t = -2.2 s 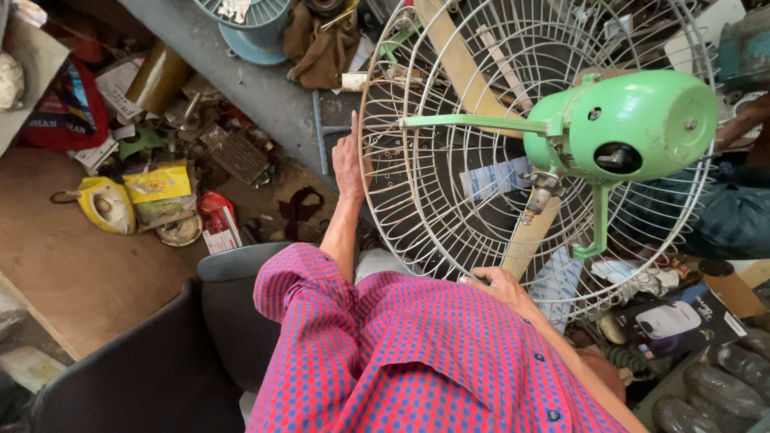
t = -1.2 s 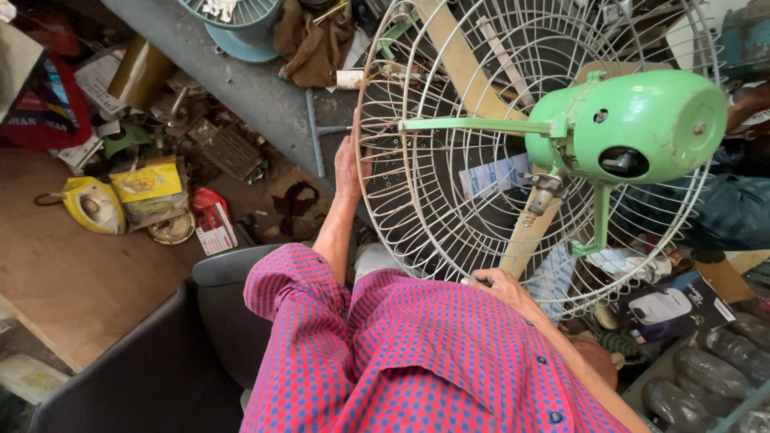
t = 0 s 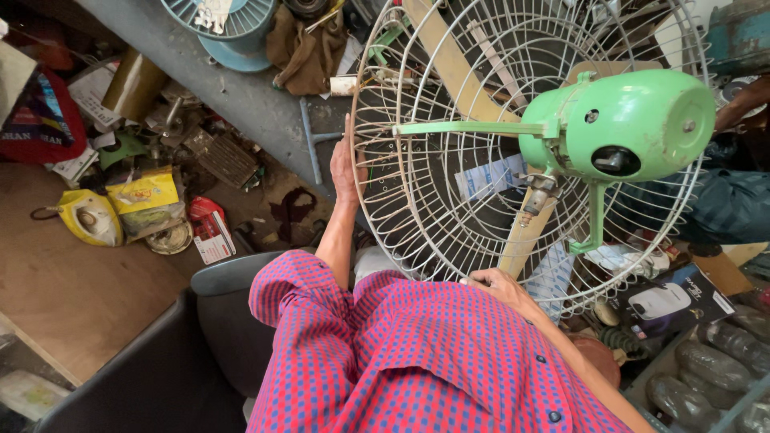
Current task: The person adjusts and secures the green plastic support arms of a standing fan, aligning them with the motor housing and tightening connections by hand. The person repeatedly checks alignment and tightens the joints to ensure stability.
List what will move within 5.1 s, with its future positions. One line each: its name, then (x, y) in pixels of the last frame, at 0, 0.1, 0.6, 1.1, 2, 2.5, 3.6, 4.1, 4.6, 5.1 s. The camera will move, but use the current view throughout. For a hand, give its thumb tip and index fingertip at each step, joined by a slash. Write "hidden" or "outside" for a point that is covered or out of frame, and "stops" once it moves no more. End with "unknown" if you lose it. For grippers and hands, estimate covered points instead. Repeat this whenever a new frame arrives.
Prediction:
green fan with wire cage: (556, 140) (557, 140) (556, 140) (557, 142) (550, 140) (558, 144) outside outside outside outside
small dark metal fastener: hidden hidden hidden hidden hidden hidden (600, 310) (587, 301) (657, 310) (652, 306)
left hand: (358, 148)/(347, 117) (359, 149)/(348, 115) (361, 149)/(354, 134) (364, 148)/(363, 137) (357, 142)/(342, 110) (355, 138)/(330, 113) (584, 304)/(570, 272) (569, 294)/(563, 265) (537, 219)/(521, 194) (553, 201)/(529, 175)
right hand: (463, 283)/(473, 300) (462, 284)/(473, 300) (462, 284)/(472, 299) (461, 283)/(473, 300) (461, 284)/(467, 295) (462, 281)/(465, 292) (617, 332)/(623, 322) (612, 314)/(614, 306) (646, 308)/(650, 300) (642, 306)/(643, 297)

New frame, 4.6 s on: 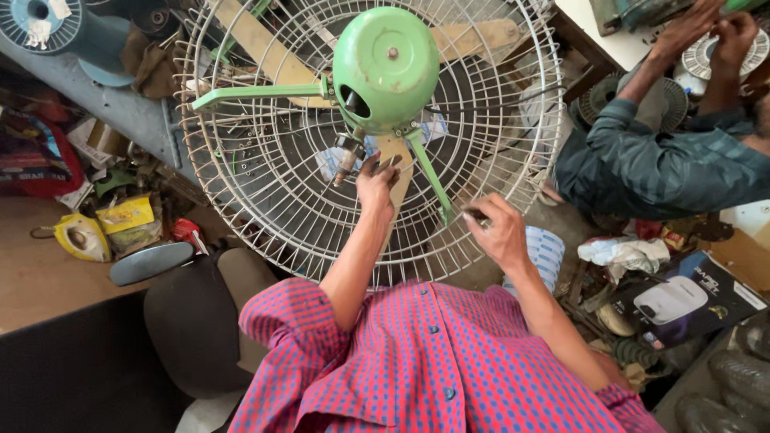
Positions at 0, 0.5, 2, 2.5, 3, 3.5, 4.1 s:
green fan with wire cage: (380, 103) (382, 63) (419, 25) (417, 32) (415, 40) (413, 50) (418, 45)
small dark metal fastener: (478, 218) (487, 221) (485, 197) stops
left hand: (391, 170)/(379, 154) (402, 152)/(383, 137) (403, 160)/(390, 147) (400, 156)/(387, 142) (396, 156)/(384, 144) (396, 157)/(383, 146) (386, 151)/(390, 147)
right hand: (467, 218)/(467, 209) (476, 222)/(477, 213) (474, 198)/(477, 191) stops

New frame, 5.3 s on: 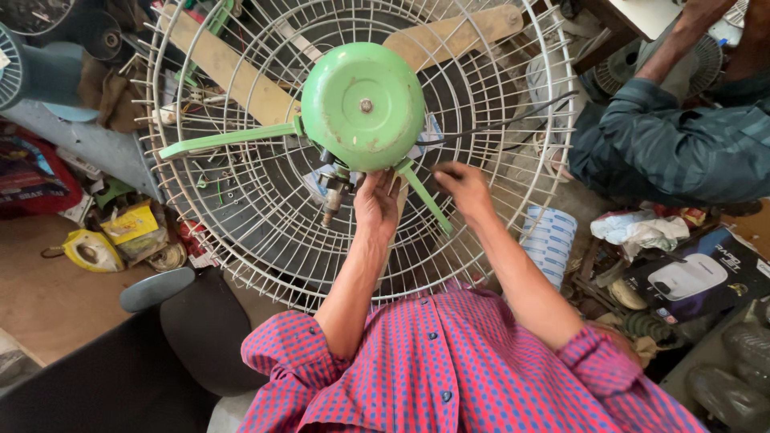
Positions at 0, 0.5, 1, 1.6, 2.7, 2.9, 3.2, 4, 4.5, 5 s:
green fan with wire cage: (362, 127) (361, 123) (361, 126) (359, 128) (360, 128) (356, 129) (352, 127) (344, 121) stops
small dark metal fastener: (443, 176) hidden hidden hidden (416, 166) (409, 172) (397, 166) hidden hidden hidden
left hand: (375, 169)/(376, 158) (374, 169)/(367, 158) (378, 170)/(359, 161) (376, 173)/(360, 162) (374, 172)/(364, 160) (373, 166)/(351, 159) (371, 154)/(360, 147) (372, 146)/(367, 144) (372, 149)/(366, 147) (370, 153)/(364, 147)
right hand: (437, 174)/(433, 168) (403, 160)/(394, 157) (404, 159)/(397, 156) (412, 169)/(404, 168) (419, 170)/(418, 161) (396, 171)/(396, 162) (380, 160)/(388, 154) (374, 159)/(382, 155) stops

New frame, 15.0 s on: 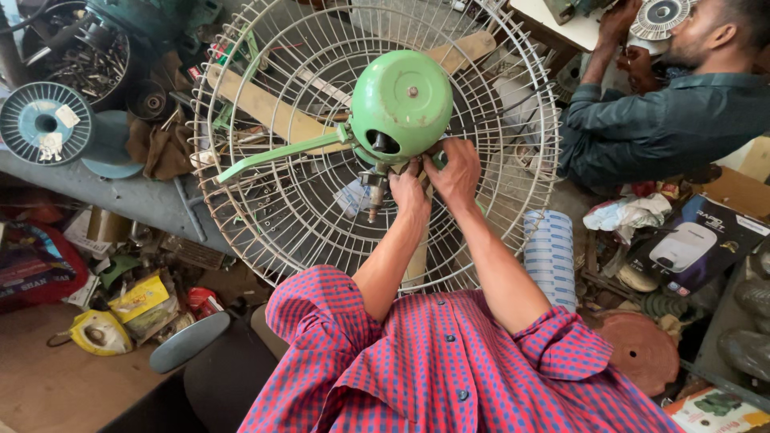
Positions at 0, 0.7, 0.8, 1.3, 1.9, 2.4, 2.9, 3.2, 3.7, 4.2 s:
right hand: (425, 156)/(436, 151) (426, 157)/(436, 153) (426, 156)/(435, 152) (428, 159)/(436, 155) (430, 159)/(440, 156) (431, 160)/(440, 156) (433, 160)/(441, 156) (434, 158)/(443, 154) (475, 190)/(474, 174) (495, 233)/(493, 221)

